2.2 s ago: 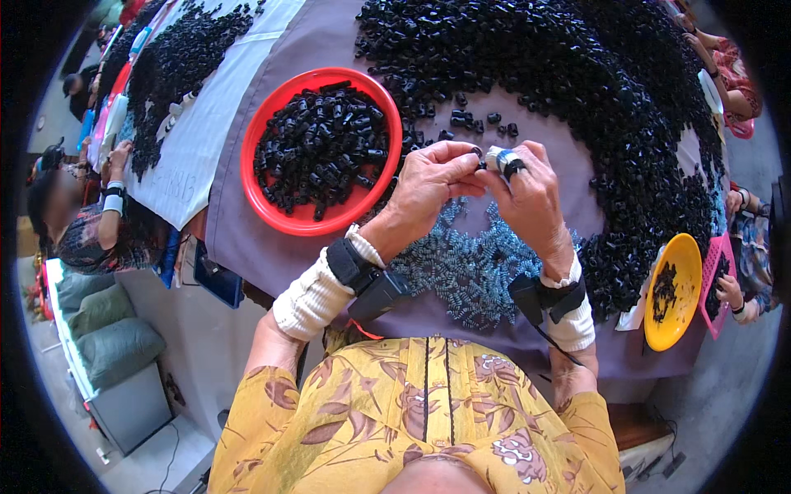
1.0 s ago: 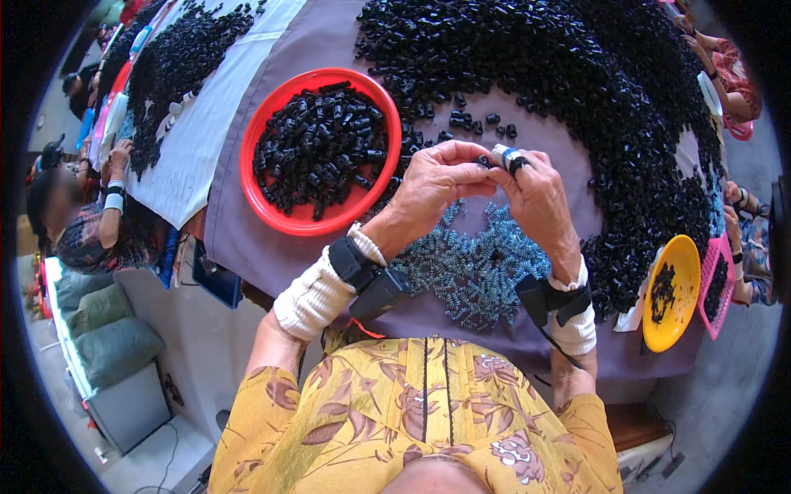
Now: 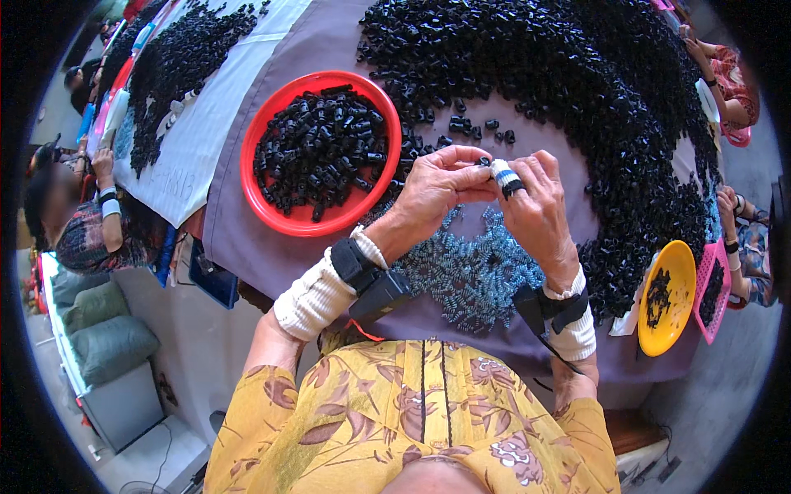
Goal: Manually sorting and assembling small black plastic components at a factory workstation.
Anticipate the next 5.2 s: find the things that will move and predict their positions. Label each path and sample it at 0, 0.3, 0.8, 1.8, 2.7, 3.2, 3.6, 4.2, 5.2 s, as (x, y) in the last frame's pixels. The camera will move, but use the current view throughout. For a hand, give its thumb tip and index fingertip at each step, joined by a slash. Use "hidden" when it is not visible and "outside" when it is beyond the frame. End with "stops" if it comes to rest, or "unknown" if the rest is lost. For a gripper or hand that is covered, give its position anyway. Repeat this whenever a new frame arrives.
black plastic socket shell: (484, 162) (491, 164) (490, 168) (488, 177) (485, 179) (486, 177) (497, 167) (499, 183) hidden
left hand: (480, 166)/(485, 156) (488, 168)/(491, 159) (495, 174)/(498, 164) (488, 187)/(495, 174) (480, 188)/(488, 174) (483, 187)/(490, 173) (493, 177)/(497, 167) (489, 176)/(497, 185) (420, 141)/(439, 147)
right hand: (504, 183)/(504, 174) (507, 177)/(514, 165) (502, 175)/(509, 164) (508, 185)/(511, 183) (497, 187)/(503, 188) (498, 183)/(505, 185) (501, 190)/(508, 182) (485, 190)/(507, 183) (499, 191)/(517, 176)

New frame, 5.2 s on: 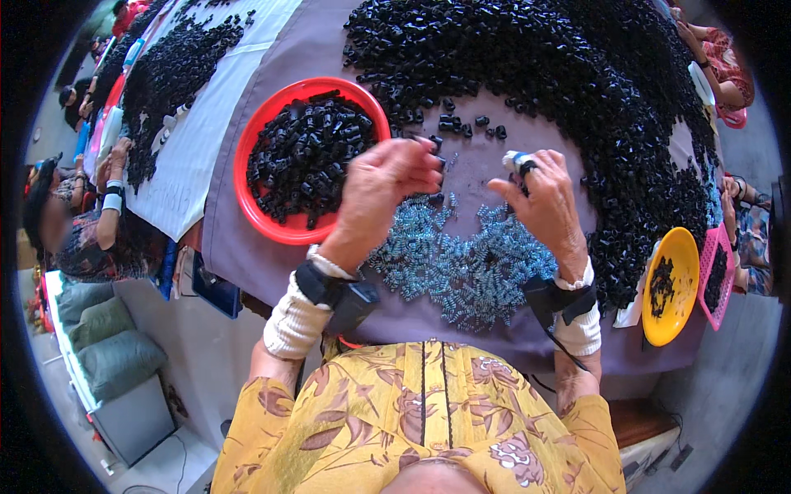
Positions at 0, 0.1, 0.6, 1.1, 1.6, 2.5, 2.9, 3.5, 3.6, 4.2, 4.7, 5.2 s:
black plastic socket shell: (501, 133) (501, 133) (501, 133) (504, 144) (492, 175) (467, 162) (443, 152) (433, 148) (436, 153) (469, 166) (488, 180) (468, 159)
small black plastic insert: (489, 132) (489, 132) (489, 132) (489, 132) (489, 132) (489, 132) (495, 148) hidden hidden hidden hidden hidden
left hand: (408, 142)/(428, 147) (333, 127)/(360, 129) (362, 140)/(380, 150) (445, 150)/(454, 157) (483, 173)/(491, 165) (456, 157)/(460, 151) (431, 147)/(440, 144) (420, 147)/(431, 143) (426, 150)/(437, 146) (456, 163)/(464, 158) (474, 181)/(479, 174) (453, 162)/(460, 153)
right hand: (491, 188)/(509, 171) (510, 180)/(526, 167) (508, 143)/(511, 133) (503, 156)/(510, 141) (494, 192)/(503, 163) (506, 148)/(511, 136) (498, 154)/(506, 146) (465, 159)/(468, 158) (467, 163)/(473, 161) (480, 167)/(492, 169) (491, 181)/(497, 176) (517, 162)/(523, 153)

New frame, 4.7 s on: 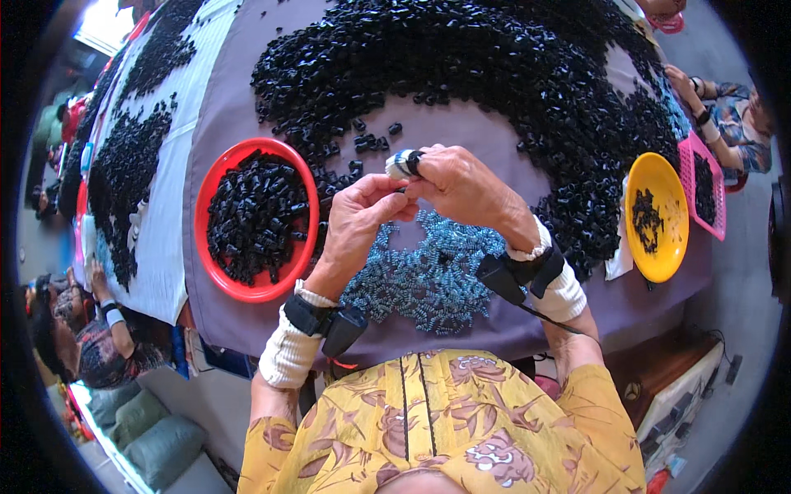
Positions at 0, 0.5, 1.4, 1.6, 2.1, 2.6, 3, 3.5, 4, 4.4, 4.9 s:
black plastic socket shell: (402, 190) (381, 177) (390, 177) (389, 170) (384, 164) (387, 165) (387, 169) (392, 167) (396, 168) (399, 173) (397, 166)
left hand: (399, 193)/(404, 184) (372, 182)/(378, 170) (387, 183)/(394, 174) (384, 177)/(388, 167) (380, 172)/(382, 160) (389, 175)/(390, 157) (395, 177)/(395, 159) (396, 177)/(398, 159) (393, 179)/(398, 161) (394, 182)/(402, 168) (389, 172)/(401, 163)
right hand: (415, 186)/(419, 179) (439, 157)/(444, 146) (399, 189)/(409, 175) (397, 185)/(408, 167) (397, 178)/(404, 162) (395, 166)/(403, 150) (400, 170)/(403, 157) (401, 169)/(413, 156) (410, 170)/(414, 161) (414, 176)/(413, 168) (399, 178)/(408, 166)

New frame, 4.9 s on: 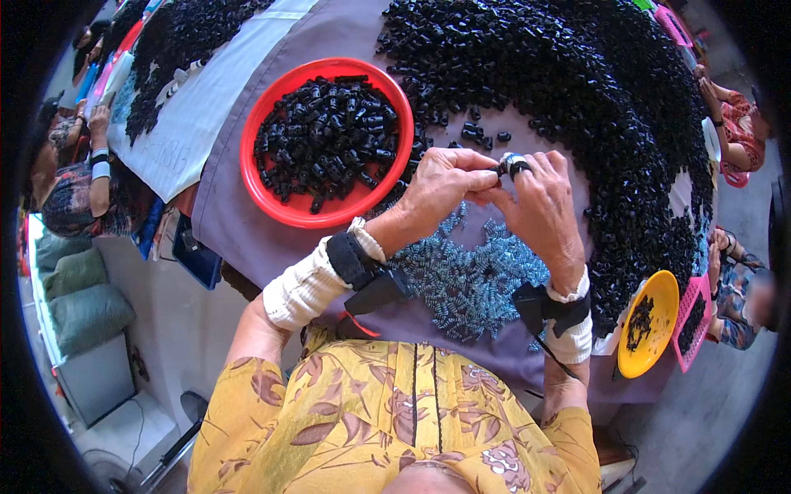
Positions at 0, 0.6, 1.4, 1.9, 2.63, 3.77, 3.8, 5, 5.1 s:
black plastic socket shell: (501, 172) (504, 176) (508, 185) (497, 191) (394, 139) hidden hidden hidden hidden
left hand: (495, 174)/(503, 171) (495, 166)/(505, 182) (496, 171)/(506, 196) (494, 197)/(500, 212) (387, 148)/(406, 153) (445, 134)/(456, 152) (445, 133)/(456, 152) (488, 188)/(489, 189) (489, 186)/(489, 185)
right hand: (497, 183)/(509, 178) (492, 182)/(515, 175) (492, 191)/(516, 194) (484, 206)/(509, 205) (465, 157)/(472, 155) (504, 193)/(514, 194) (513, 192)/(521, 193) (494, 196)/(508, 195) (500, 192)/(511, 191)

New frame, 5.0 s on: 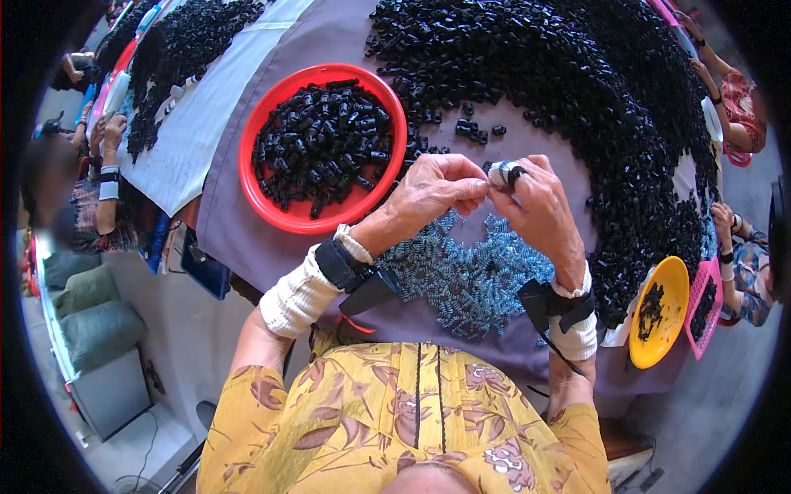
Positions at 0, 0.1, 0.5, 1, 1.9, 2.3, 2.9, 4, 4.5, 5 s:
black plastic socket shell: hidden hidden hidden hidden hidden hidden (489, 171) hidden (463, 155) (486, 166)
left hand: (484, 184)/(485, 185) (484, 181)/(485, 180) (490, 180)/(492, 174) (487, 186)/(489, 181) (491, 177)/(491, 184) (492, 184)/(489, 185) (480, 183)/(476, 187) (488, 156)/(492, 159) (448, 148)/(460, 150) (471, 158)/(484, 158)
right hand: (491, 192)/(505, 189) (496, 186)/(508, 185) (501, 179)/(503, 183) (506, 187)/(515, 189) (505, 194)/(516, 193) (504, 181)/(513, 186) (515, 192)/(520, 183) (497, 174)/(509, 167) (476, 207)/(476, 209) (499, 171)/(502, 161)

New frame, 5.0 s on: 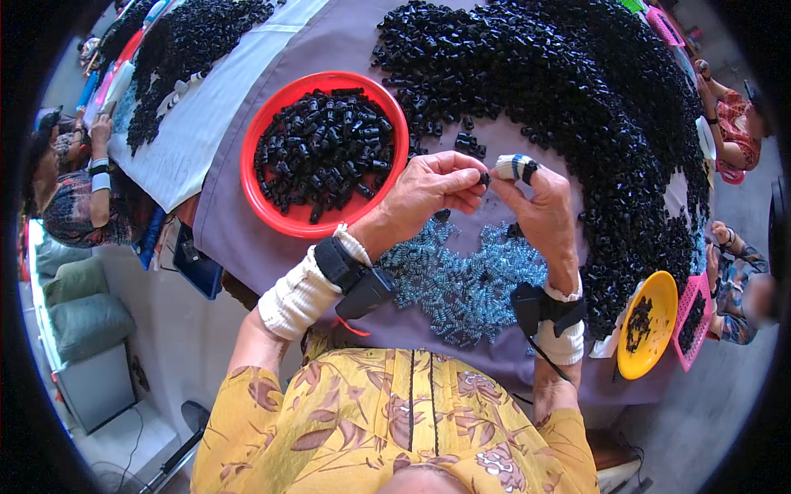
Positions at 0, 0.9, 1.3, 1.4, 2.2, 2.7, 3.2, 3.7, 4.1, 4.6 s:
black plastic socket shell: (483, 179) (488, 192) (465, 170) (458, 164) (460, 161) (454, 158) (469, 165) (482, 162) (490, 168) (492, 175)
left hand: (470, 171)/(481, 171) (487, 201)/(493, 194) (464, 180)/(469, 172) (459, 174)/(464, 167) (460, 168)/(465, 160) (452, 165)/(457, 157) (469, 171)/(473, 167) (479, 165)/(489, 161) (494, 177)/(499, 167) (494, 184)/(501, 170)
right hand: (496, 184)/(499, 174) (498, 192)/(503, 170) (501, 172)/(503, 161) (491, 163)/(495, 158) (488, 188)/(497, 182) (473, 160)/(483, 154) (483, 188)/(497, 189) (492, 186)/(502, 175) (507, 180)/(517, 167) (507, 183)/(516, 176)

